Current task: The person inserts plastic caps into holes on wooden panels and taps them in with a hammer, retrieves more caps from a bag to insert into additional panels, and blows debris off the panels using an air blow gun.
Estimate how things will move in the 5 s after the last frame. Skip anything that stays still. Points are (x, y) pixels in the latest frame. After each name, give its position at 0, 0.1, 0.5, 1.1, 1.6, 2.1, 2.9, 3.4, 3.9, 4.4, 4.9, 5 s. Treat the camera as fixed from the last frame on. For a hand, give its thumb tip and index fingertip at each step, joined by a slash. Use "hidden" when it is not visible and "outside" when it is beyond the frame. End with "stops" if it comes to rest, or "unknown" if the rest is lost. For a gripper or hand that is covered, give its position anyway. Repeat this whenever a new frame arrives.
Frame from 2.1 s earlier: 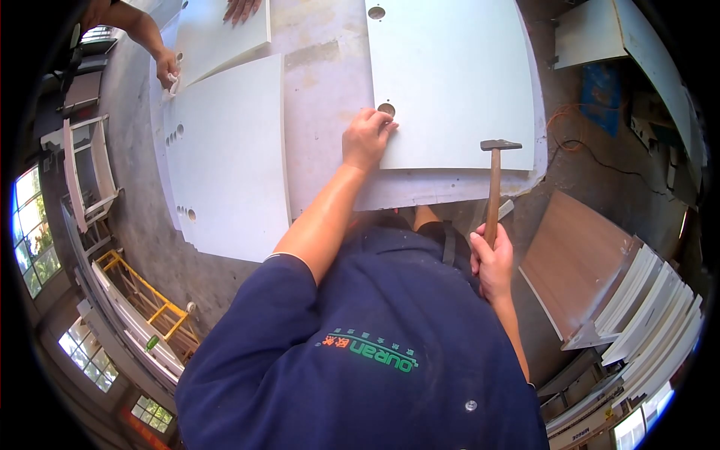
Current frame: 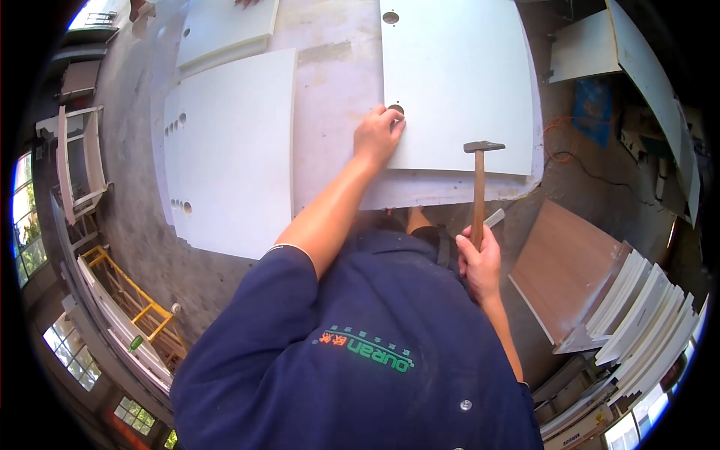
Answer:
wooden-handled hammer: (479, 191) (479, 191) (481, 194) (463, 181) (438, 169) (420, 156) (408, 158) (498, 213) (553, 278) (625, 225) (676, 217) (680, 223)
left hand: (402, 124)/(400, 120) (401, 122)/(399, 119) (396, 123)/(394, 121) (396, 125)/(393, 123) (394, 124)/(392, 122) (378, 135)/(377, 123) (342, 176)/(342, 167) (405, 155)/(399, 126) (420, 139)/(396, 132) (549, 112)/(539, 113) (649, 154)/(642, 147) (660, 166)/(653, 158)
right hand: (459, 235)/(467, 235) (459, 236)/(466, 236) (460, 238)/(467, 238) (445, 226)/(452, 227) (427, 215)/(433, 212) (422, 195)/(428, 194) (409, 194)/(418, 194) (484, 241)/(488, 242) (538, 288)/(535, 293) (615, 236)/(612, 240) (676, 218)/(674, 218) (680, 220)/(679, 220)

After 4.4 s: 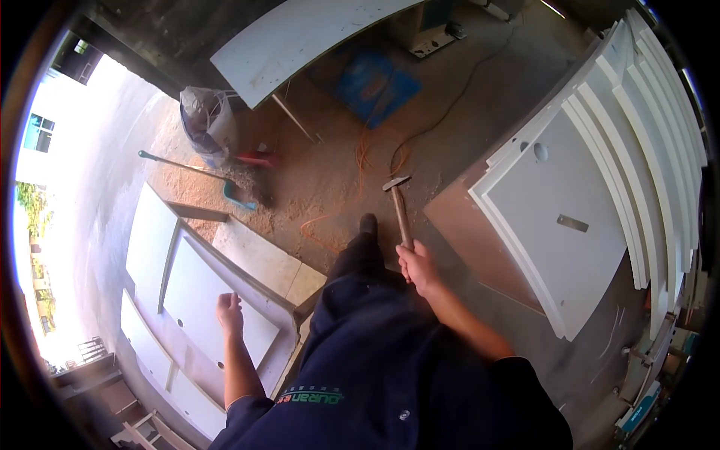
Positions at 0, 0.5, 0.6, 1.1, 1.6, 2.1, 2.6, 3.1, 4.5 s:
wooden-handled hammer: (402, 214) (440, 69) (459, 52) (524, 17) (549, 39) (548, 70) (559, 41) (521, 22) (390, 33)
left hand: (235, 292)/(237, 298) (359, 91)/(351, 100) (387, 65)/(379, 73) (439, 16)/(433, 25) (504, 0)/(499, 5) (563, 11)/(559, 13) (599, 44)/(594, 44) (573, 38)/(571, 37) (459, 110)/(460, 109)
right hand: (400, 246)/(404, 253) (427, 84)/(426, 89) (443, 61)/(443, 65) (517, 18)/(516, 21) (545, 39)/(544, 42) (542, 67)/(541, 65) (554, 33)/(550, 32) (522, 17)/(518, 17) (403, 32)/(410, 32)

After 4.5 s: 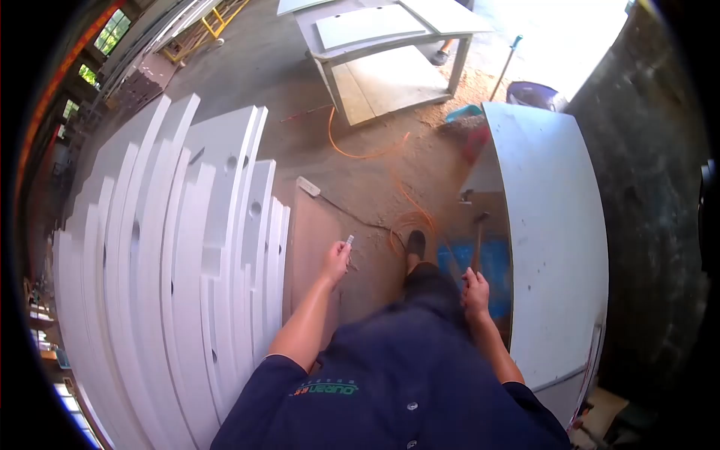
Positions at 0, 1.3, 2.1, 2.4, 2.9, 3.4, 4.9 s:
wooden-handled hammer: (477, 246) (341, 13) (340, 17) (348, 9) (356, 13) (353, 12) (351, 14)
small white plastic cap strip: (349, 242) (334, 23) (332, 22) (333, 18) (337, 13) stops
left hand: (348, 244)/(350, 249) (331, 25)/(330, 25) (331, 24)/(329, 23) (332, 19)/(330, 20) (335, 14)/(334, 15) stops
right hand: (470, 265)/(466, 275) (346, 17)/(351, 20) (345, 21)/(351, 22) (351, 13)/(356, 15) (358, 16)/(363, 18) (355, 15)/(360, 17) (353, 18)/(357, 19)

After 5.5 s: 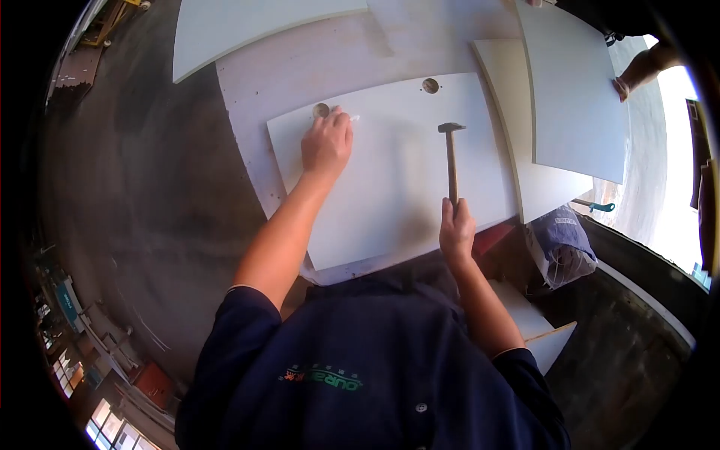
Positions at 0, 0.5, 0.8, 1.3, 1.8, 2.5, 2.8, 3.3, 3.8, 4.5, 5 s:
wooden-handled hammer: (451, 165) (463, 134) (459, 127) (438, 121) (439, 117) (448, 124) (475, 131) (476, 124) (478, 107) (472, 113) (458, 114)
small white plastic cap strip: (353, 118) (420, 92) (420, 89) (413, 89) (394, 102) (408, 102) (437, 104) (438, 95) (439, 87) (396, 101) (385, 123)
left hand: (349, 122)/(344, 121) (416, 93)/(410, 93) (417, 93)/(412, 94) (410, 96)/(404, 96) (394, 108)/(390, 109) (408, 108)/(403, 107) (434, 106)/(428, 104) (442, 88)/(437, 87) (438, 87)/(435, 86) (410, 95)/(403, 96) (388, 124)/(381, 126)
right hand: (446, 200)/(452, 212) (460, 170)/(465, 186) (458, 163)/(463, 178) (438, 157)/(448, 165) (437, 153)/(446, 163) (446, 160)/(455, 171) (469, 163)/(474, 175) (471, 156)/(476, 171) (470, 142)/(475, 154) (466, 147)/(473, 157) (458, 149)/(466, 160)

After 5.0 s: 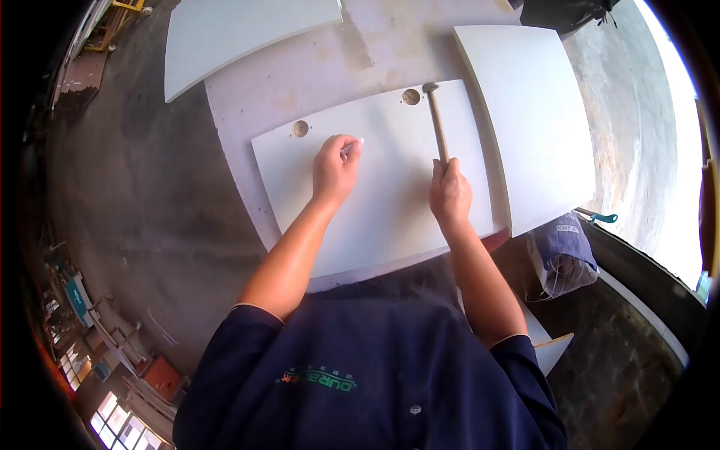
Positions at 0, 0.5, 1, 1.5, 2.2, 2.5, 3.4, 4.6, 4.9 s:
wooden-handled hammer: (438, 127) (454, 133) (470, 188) (466, 204) (491, 211) (477, 220) (277, 339) (366, 427) (375, 448)
small white plastic cap strip: (358, 142) (377, 145) hidden hidden (393, 253) (365, 289) (310, 390) (419, 405) (415, 430)
left hand: (360, 143)/(354, 145) (379, 147)/(373, 146) (425, 127)/(421, 122) (428, 126)/(423, 120) (396, 259)/(387, 258) (367, 292)/(362, 290) (311, 390)/(312, 389) (418, 406)/(421, 404) (413, 431)/(415, 429)
right hand: (437, 164)/(446, 175) (448, 169)/(454, 182) (461, 220)/(466, 233) (462, 237)/(466, 249) (490, 246)/(492, 253) (484, 252)/(489, 254) (304, 345)/(306, 339) (369, 427)/(367, 423) (375, 446)/(374, 444)

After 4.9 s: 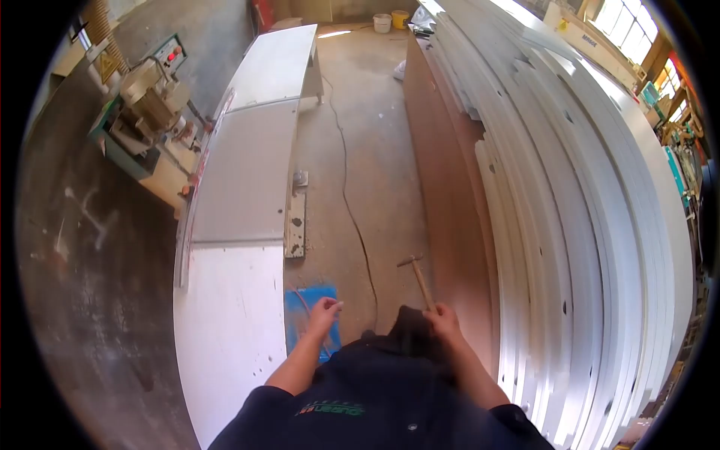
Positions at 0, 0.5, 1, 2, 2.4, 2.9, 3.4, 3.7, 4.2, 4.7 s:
wooden-handled hammer: (422, 283) (404, 155) (408, 87) (421, 23) (425, 29) hidden hidden hidden hidden hidden
small white plastic cap strip: (338, 304) (330, 189) (339, 92) hidden hidden hidden hidden hidden hidden hidden
left hand: (340, 304)/(338, 304) (332, 190)/(331, 191) (340, 91)/(339, 93) (388, 32)/(388, 36) (348, 40)/(347, 42) (368, 21)/(367, 24) (381, 20)/(379, 22) (403, 9)/(403, 11) (377, 10)/(375, 11) (381, 12)/(378, 13)
right hand: (424, 312)/(426, 314) (405, 170)/(406, 174) (407, 94)/(408, 97) (414, 23)/(414, 25) (420, 28)/(419, 31) (407, 7)/(411, 7) (417, 6)/(418, 7) (421, 27)/(421, 29) (421, 65)/(420, 67) (422, 65)/(421, 69)

